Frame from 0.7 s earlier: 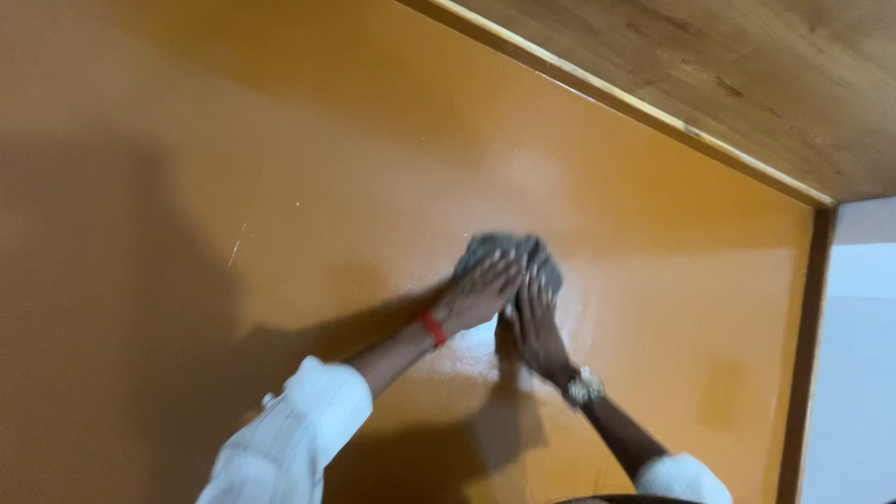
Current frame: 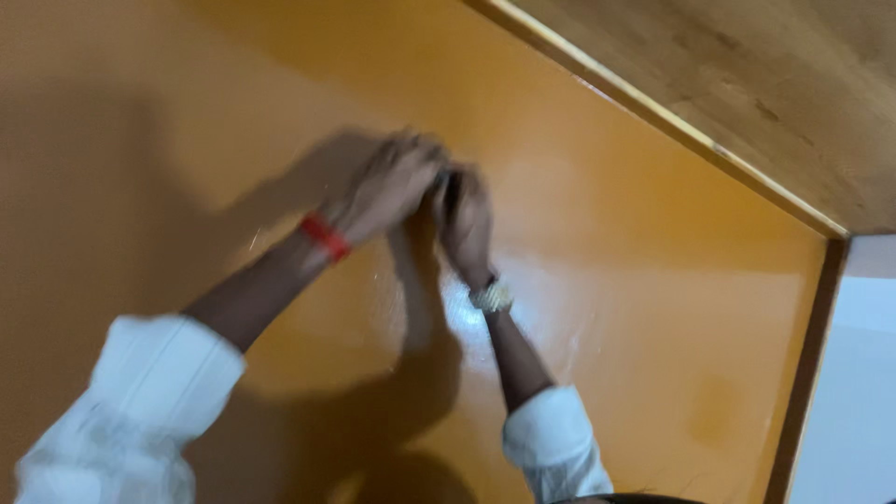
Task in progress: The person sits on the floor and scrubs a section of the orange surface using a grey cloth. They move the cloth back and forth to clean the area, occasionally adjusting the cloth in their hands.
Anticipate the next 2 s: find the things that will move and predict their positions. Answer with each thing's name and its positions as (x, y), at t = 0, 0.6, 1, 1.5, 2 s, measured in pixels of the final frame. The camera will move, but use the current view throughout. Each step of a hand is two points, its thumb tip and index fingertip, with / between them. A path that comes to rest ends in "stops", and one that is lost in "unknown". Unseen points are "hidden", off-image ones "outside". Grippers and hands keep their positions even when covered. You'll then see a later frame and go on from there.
grey cloth: (440, 179) (367, 281) (391, 162) (347, 348) (359, 321)
left hand: (420, 178)/(439, 161) (351, 296)/(358, 282) (381, 164)/(384, 140) (338, 325)/(336, 321) (339, 310)/(376, 283)
right hand: (443, 189)/(449, 177) (361, 322)/(366, 288) (404, 184)/(402, 159) (352, 329)/(346, 327) (407, 274)/(392, 277)

